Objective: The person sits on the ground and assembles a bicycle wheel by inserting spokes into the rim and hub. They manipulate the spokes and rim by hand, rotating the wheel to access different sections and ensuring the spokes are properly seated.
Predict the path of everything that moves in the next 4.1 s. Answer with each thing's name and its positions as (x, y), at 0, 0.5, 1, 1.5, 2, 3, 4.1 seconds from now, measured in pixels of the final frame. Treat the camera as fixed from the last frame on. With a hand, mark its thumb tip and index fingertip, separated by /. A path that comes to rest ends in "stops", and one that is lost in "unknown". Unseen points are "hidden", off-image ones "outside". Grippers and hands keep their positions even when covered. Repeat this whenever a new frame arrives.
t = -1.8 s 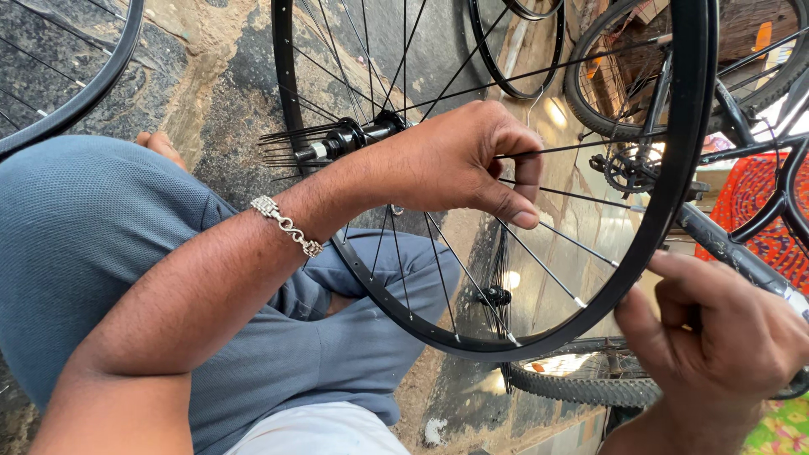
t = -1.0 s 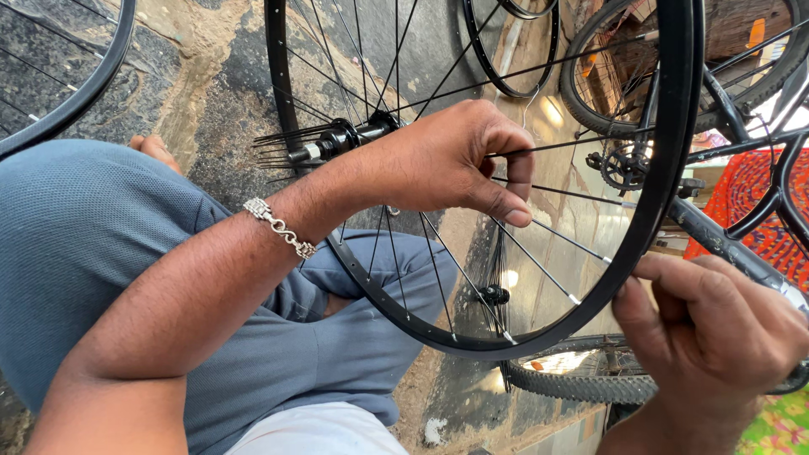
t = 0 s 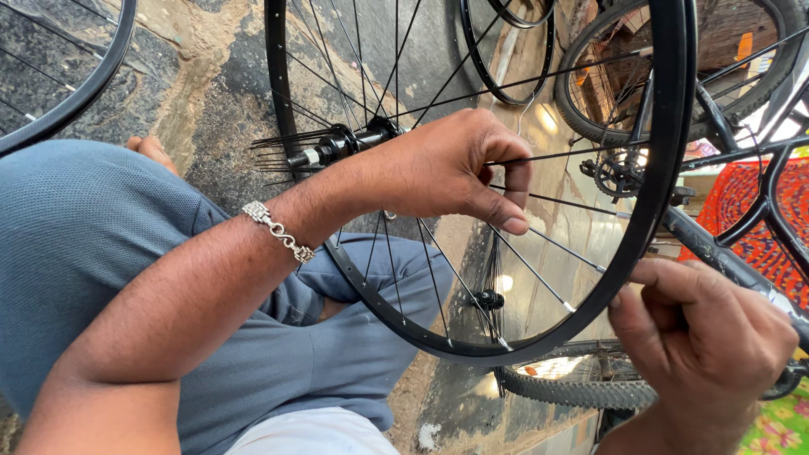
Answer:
partly laced black bicycle wheel: (474, 121) (464, 114) (462, 116) (449, 132) (449, 142) (454, 129) (481, 133)
left hand: (529, 234)/(503, 215) (525, 229)/(504, 211) (521, 227)/(504, 210) (524, 139)/(520, 166) (517, 126)/(555, 117) (506, 131)/(549, 108) (515, 130)/(549, 119)
right hand: (617, 277)/(647, 265) (606, 269)/(631, 262) (600, 264)/(622, 255) (414, 333)/(413, 324) (419, 336)/(416, 325) (466, 321)/(458, 310) (593, 132)/(657, 100)

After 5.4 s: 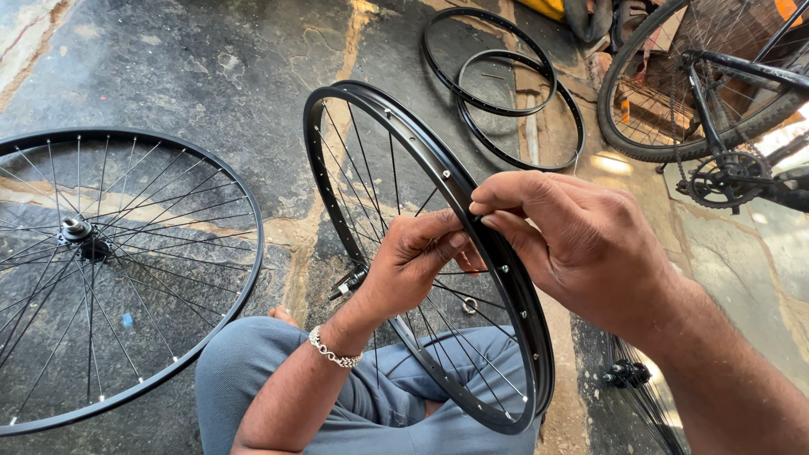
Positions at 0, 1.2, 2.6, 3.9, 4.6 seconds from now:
partly laced black bicycle wheel: (427, 255) (426, 256) (421, 241) stops
small silver spoke nipple: (478, 217) (479, 217) (465, 227) (463, 227) hidden
left hand: (466, 236)/(490, 219) (463, 230)/(465, 218) (438, 240)/(435, 235) (436, 242)/(430, 244) (437, 237)/(431, 239)
right hand: (488, 227)/(491, 197) (490, 236)/(489, 209) (470, 238)/(472, 218) (468, 240)/(465, 212) (447, 236)/(465, 200)

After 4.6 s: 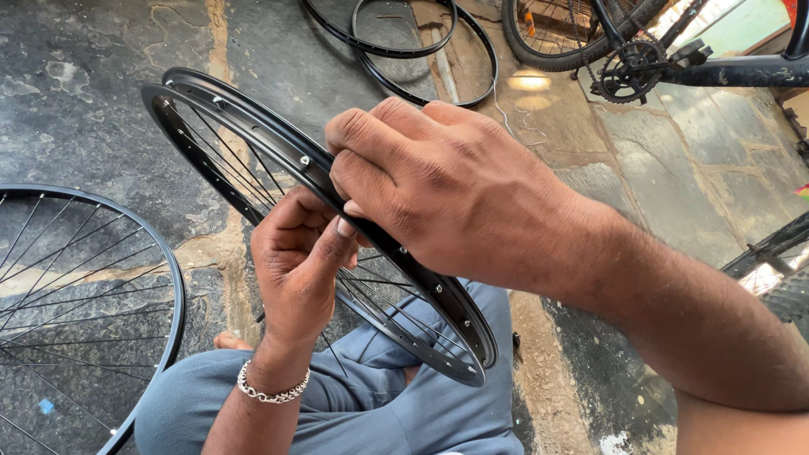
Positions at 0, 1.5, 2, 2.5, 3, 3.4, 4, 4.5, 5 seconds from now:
left hand: (348, 217)/(343, 221) (350, 223)/(349, 209) (347, 220)/(350, 219) (346, 219)/(353, 217) (344, 217)/(356, 211) (341, 217)/(347, 205) (340, 213)/(352, 210) (347, 217)/(348, 207) (349, 217)/(343, 171)
right hand: (346, 219)/(353, 172) (368, 211)/(361, 190) (356, 204)/(356, 187) (363, 202)/(363, 184) (359, 203)/(359, 184) (351, 200)/(355, 181) (350, 205)/(350, 185) (353, 206)/(350, 185) (355, 203)/(363, 184)

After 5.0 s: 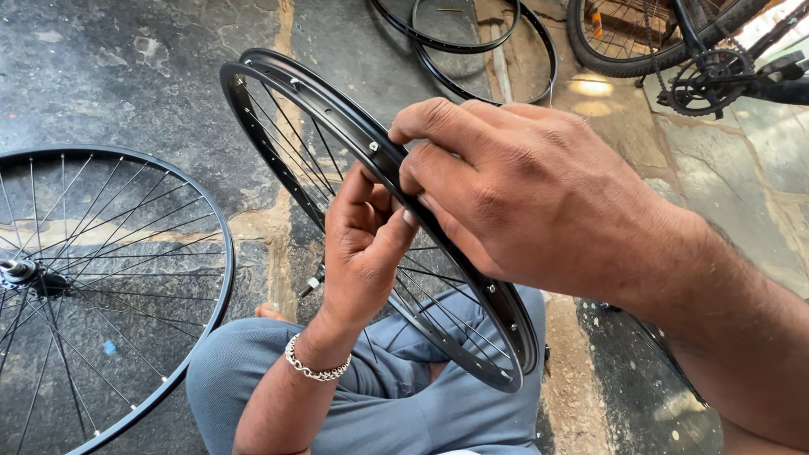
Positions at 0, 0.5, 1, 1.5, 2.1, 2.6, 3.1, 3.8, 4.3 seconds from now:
partly laced black bicycle wheel: (379, 221) (379, 222) (375, 221) (376, 220) (374, 221) (373, 222) (373, 224) (378, 227) (405, 236)
small silver spoke nipple: hidden hidden hidden hidden hidden hidden (412, 199) (424, 197) (408, 160)
left hand: (409, 210)/(407, 164) (405, 206)/(418, 196) (409, 204)/(413, 192) (406, 208)/(411, 186) (407, 210)/(420, 197) (403, 206)/(420, 197) (406, 211)/(415, 194) (405, 200)/(425, 199) (407, 174)/(425, 175)
right hand: (423, 198)/(432, 180) (421, 202)/(430, 178) (425, 191)/(428, 174) (424, 203)/(420, 178) (419, 205)/(429, 187) (414, 210)/(436, 187) (417, 211)/(421, 180) (529, 332)/(502, 250) (481, 380)/(485, 339)

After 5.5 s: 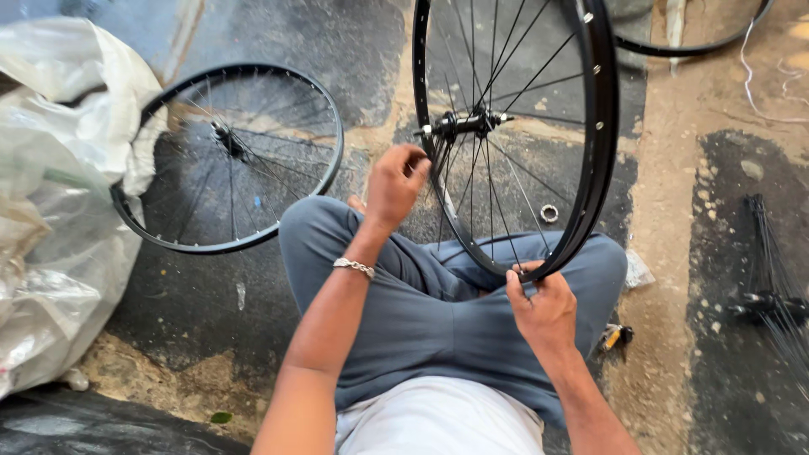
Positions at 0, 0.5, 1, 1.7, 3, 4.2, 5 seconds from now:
partly laced black bicycle wheel: (506, 114) (500, 117) (500, 125) (488, 125) (488, 117) (491, 114) (454, 122)
left hand: (427, 160)/(421, 155) (462, 187)/(450, 204) (466, 190)/(463, 212) (433, 153)/(437, 145) (438, 171)/(435, 169) (509, 165)/(528, 166) (413, 210)/(425, 212)
right hand: (511, 272)/(519, 269) (497, 274)/(508, 269) (477, 276)/(478, 288) (476, 270)/(475, 281) (485, 258)/(481, 264) (471, 262)/(473, 270) (521, 287)/(532, 269)

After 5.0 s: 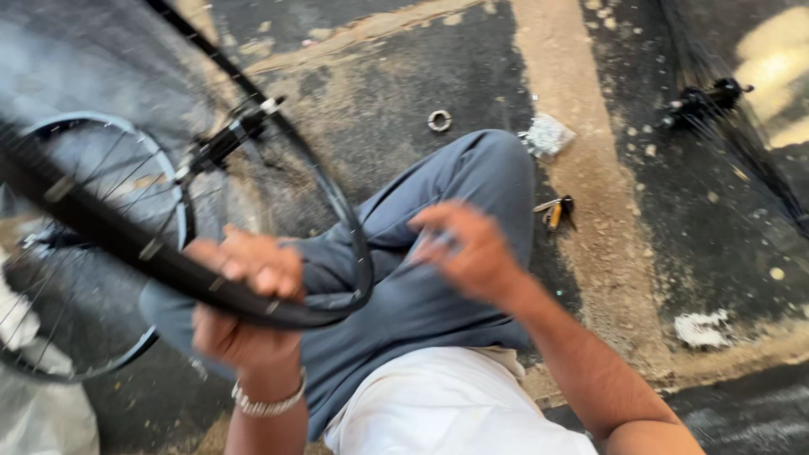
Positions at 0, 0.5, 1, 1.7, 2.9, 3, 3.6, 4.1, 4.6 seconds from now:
partly laced black bicycle wheel: (190, 158) (226, 126) (217, 145) (204, 158) (164, 177) (168, 169) (158, 149) (157, 143) (166, 136)
left hand: (205, 302)/(233, 281) (187, 326)/(220, 295) (285, 248)/(308, 225) (270, 237)/(300, 238) (265, 252)/(295, 237) (279, 230)/(310, 221) (274, 231)/(316, 209) (270, 221)/(318, 219) (284, 208)/(329, 200)
right hand: (420, 254)/(425, 227) (523, 142)/(521, 128) (527, 119)/(535, 118) (595, 143)/(590, 151) (300, 262)/(273, 258) (296, 259)/(271, 257) (324, 232)/(307, 219) (328, 216)/(318, 203) (345, 221)/(322, 194)

